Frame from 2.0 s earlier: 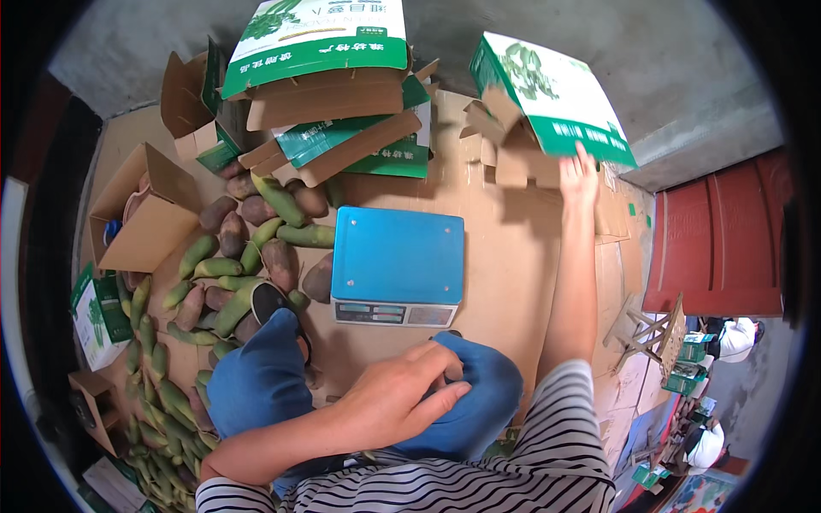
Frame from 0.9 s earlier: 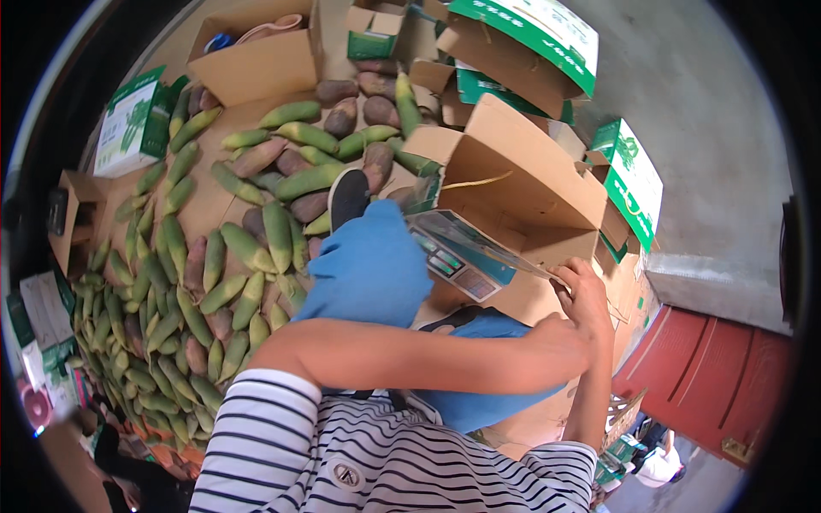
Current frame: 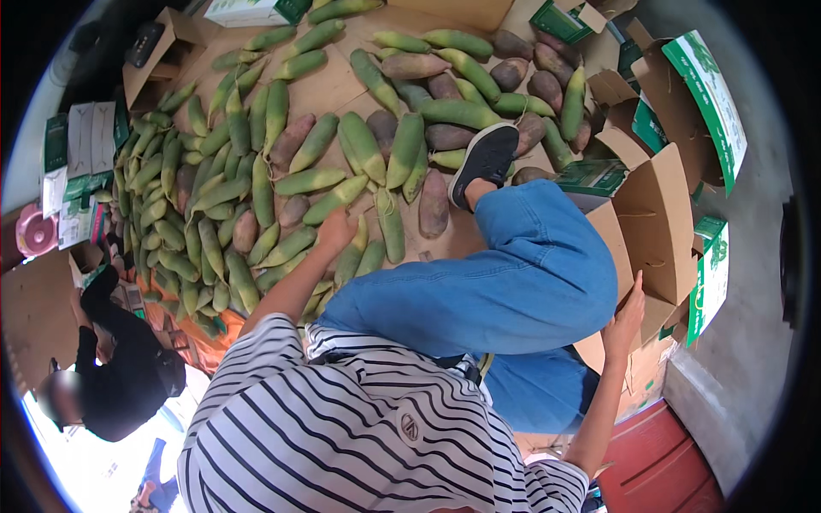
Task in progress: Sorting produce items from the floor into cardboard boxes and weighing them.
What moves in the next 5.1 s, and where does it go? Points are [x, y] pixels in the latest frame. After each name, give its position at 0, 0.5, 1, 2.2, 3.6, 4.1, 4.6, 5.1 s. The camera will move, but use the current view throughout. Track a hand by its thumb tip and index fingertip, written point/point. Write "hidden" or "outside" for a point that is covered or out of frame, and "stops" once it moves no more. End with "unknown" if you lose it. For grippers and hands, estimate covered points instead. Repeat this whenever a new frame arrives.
green radish: [363, 146] [359, 138] [522, 149] [632, 248] hidden hidden hidden hidden
green radish: [336, 199] hidden hidden hidden [348, 190] [575, 161] hidden hidden
left hand: [358, 220]/[348, 216] [384, 162]/[360, 165] [489, 182]/[487, 137] [413, 170]/[404, 163] [353, 203]/[348, 184] [495, 180]/[470, 113] [424, 219]/[417, 197] [332, 255]/[318, 236]
right hand: [607, 295]/[643, 272] [607, 290]/[635, 273] [603, 289]/[624, 277] [605, 283]/[624, 275] [616, 282]/[629, 281] [606, 284]/[621, 281] [613, 281]/[626, 278] [619, 285]/[628, 279]

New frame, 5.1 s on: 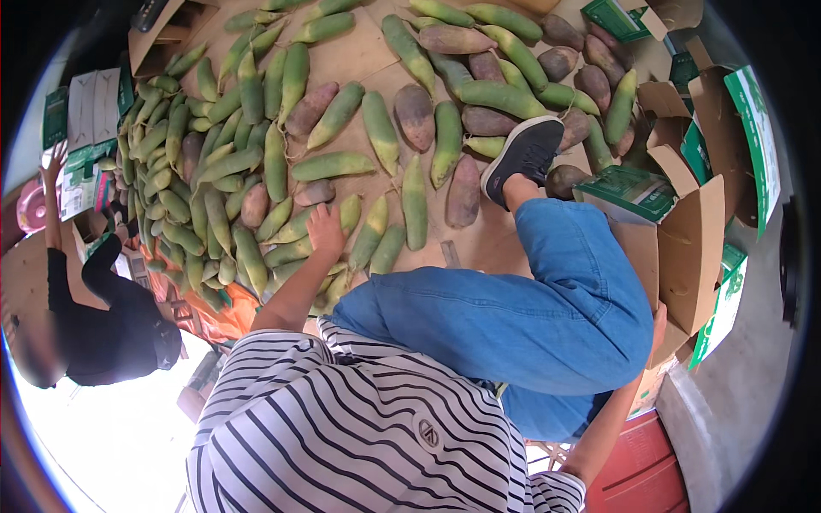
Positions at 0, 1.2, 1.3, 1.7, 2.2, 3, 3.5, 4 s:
green and white cardboard box: [661, 250] [672, 247] [666, 251] [681, 257] [658, 250] [665, 255] [662, 243] [672, 244]
green radish: [300, 227] [437, 137] [509, 124] [706, 317] hidden hidden hidden hidden
green radish: [293, 251] hidden hidden hidden [295, 245] [300, 249] [403, 160] [644, 120]
left hand: [348, 234]/[335, 213] [445, 163]/[425, 124] [512, 165]/[497, 110] [675, 290]/[701, 265] [322, 256]/[314, 238] [339, 262]/[328, 244] [386, 170]/[386, 150] [617, 160]/[625, 114]

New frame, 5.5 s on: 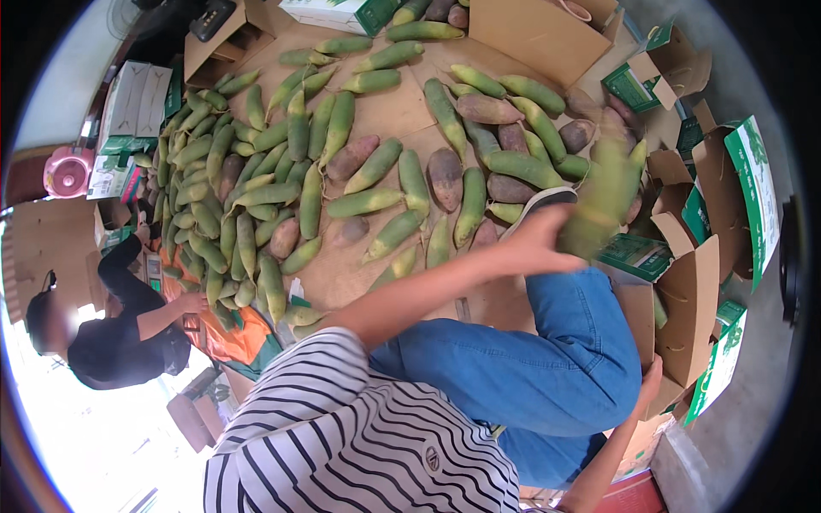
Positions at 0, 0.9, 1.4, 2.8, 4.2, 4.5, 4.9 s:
green and white cardboard box: [665, 301] [655, 295] [654, 290] [719, 379] [700, 397] [697, 389] [675, 439]
small purple radish: [348, 232] [350, 227] [397, 209] hidden hidden hidden hidden
left hand: [584, 271]/[594, 217] [370, 230]/[361, 213] [397, 226]/[384, 202] [682, 342]/[707, 316] [636, 367]/[642, 369] [652, 366]/[655, 367] [651, 396]/[652, 397]
right hand: [639, 359]/[652, 354] [643, 363]/[648, 356] [639, 363]/[644, 357] [627, 354]/[643, 350] [692, 325]/[715, 321] [692, 328]/[704, 318] [680, 391]/[685, 387]

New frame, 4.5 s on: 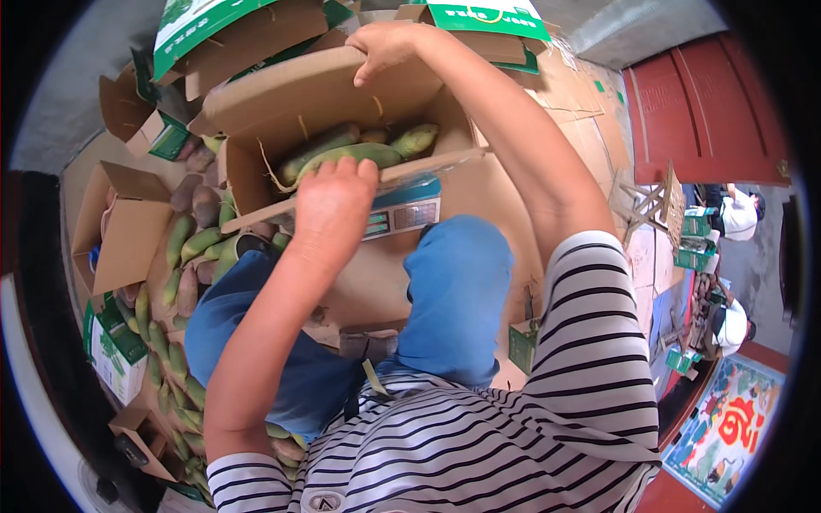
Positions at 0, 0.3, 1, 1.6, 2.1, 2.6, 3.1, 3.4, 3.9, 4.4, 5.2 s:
green and white cardboard box: [346, 141] [441, 164] [603, 292] [604, 295] [613, 288] [613, 288] hidden hidden hidden hidden hidden
green and white cardboard box: [231, 36] [231, 36] [231, 36] [231, 36] [231, 36] [231, 36] [256, 21] [398, 104] [352, 118] [342, 154] [339, 135]
left hand: [361, 189]/[364, 182] [401, 188]/[406, 182] [580, 278]/[586, 272] [469, 249]/[474, 235] [457, 258]/[459, 243] [429, 270]/[425, 256] [427, 277]/[417, 269] [435, 281]/[431, 268] [447, 290]/[446, 273] [496, 277]/[500, 239] [304, 401]/[290, 400]
right hand: [361, 87]/[360, 61] [447, 95]/[446, 84] [604, 313]/[607, 322] [608, 325]/[612, 333] [561, 216]/[561, 210] [297, 15]/[294, 26] outside [465, 47]/[462, 42] [445, 152]/[420, 143] [446, 186]/[411, 156] [420, 155]/[409, 142]

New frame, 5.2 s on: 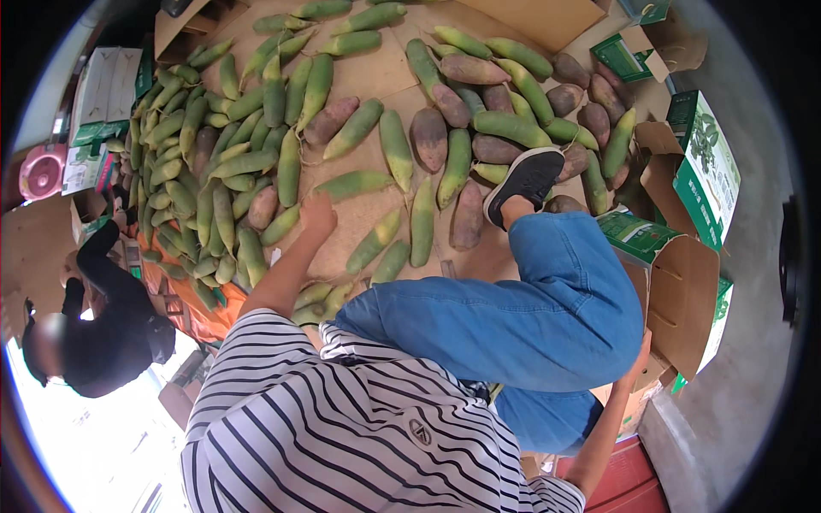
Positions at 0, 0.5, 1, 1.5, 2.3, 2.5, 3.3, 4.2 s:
green and white cardboard box: [661, 289] [658, 291] [660, 290] [657, 281] [663, 289] [662, 276] [657, 271] [664, 285]
green radish: [351, 186] [372, 193] [488, 190] hidden hidden hidden hidden hidden
green radish: [289, 168] [289, 168] [289, 168] [289, 168] [289, 168] [290, 159] [398, 185] [397, 205]
pinkish purple radish: [263, 206] [263, 206] [263, 206] [263, 206] [263, 206] [263, 206] [263, 206] [354, 179]
left hand: [335, 215]/[329, 195] [357, 215]/[348, 195] [456, 218]/[452, 181] [647, 333]/[661, 322] [292, 184]/[275, 172] [301, 183]/[279, 174] [351, 216]/[340, 196] [377, 209]/[372, 180]
right hand: [631, 335]/[639, 325] [632, 337]/[638, 332] [630, 335]/[640, 328] [625, 330]/[635, 318] [633, 341]/[638, 330] [530, 159]/[537, 153] [516, 151]/[522, 145] [634, 338]/[641, 331]

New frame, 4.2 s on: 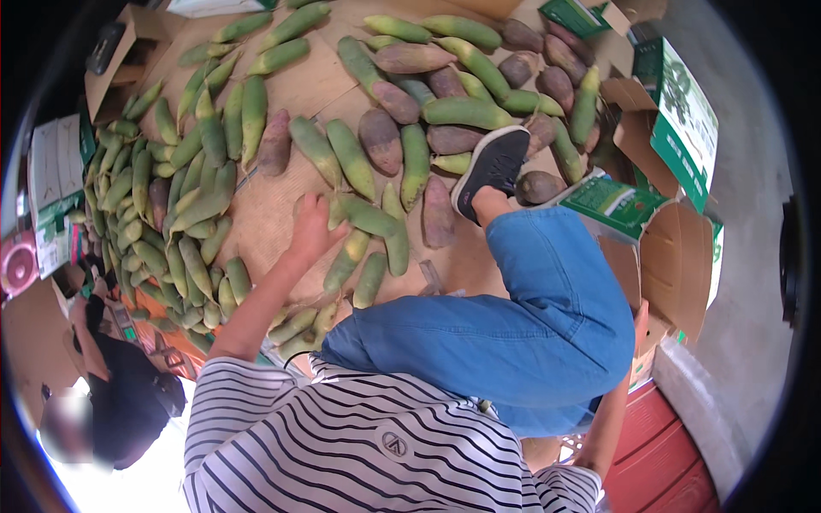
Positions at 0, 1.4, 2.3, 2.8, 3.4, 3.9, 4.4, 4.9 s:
green radish: [316, 150] [316, 150] [316, 150] [316, 150] [316, 150] [316, 150] [294, 115] [383, 116]
pinkish purple radish: [308, 209] [432, 157] stops
long purple radish: [275, 142] [268, 140] [287, 162] stops
green radish: [201, 212] [201, 212] [201, 216] [374, 139] [398, 148] stops
green radish: [210, 128] [210, 128] [210, 128] [210, 128] [215, 128] [370, 149] [375, 179] [375, 179]
left hand: [340, 230]/[328, 201] [282, 159]/[264, 162] [217, 217]/[214, 203] [370, 160]/[361, 126] [238, 145]/[212, 153] [369, 191]/[347, 167] [297, 140]/[276, 133] [381, 137]/[357, 120]

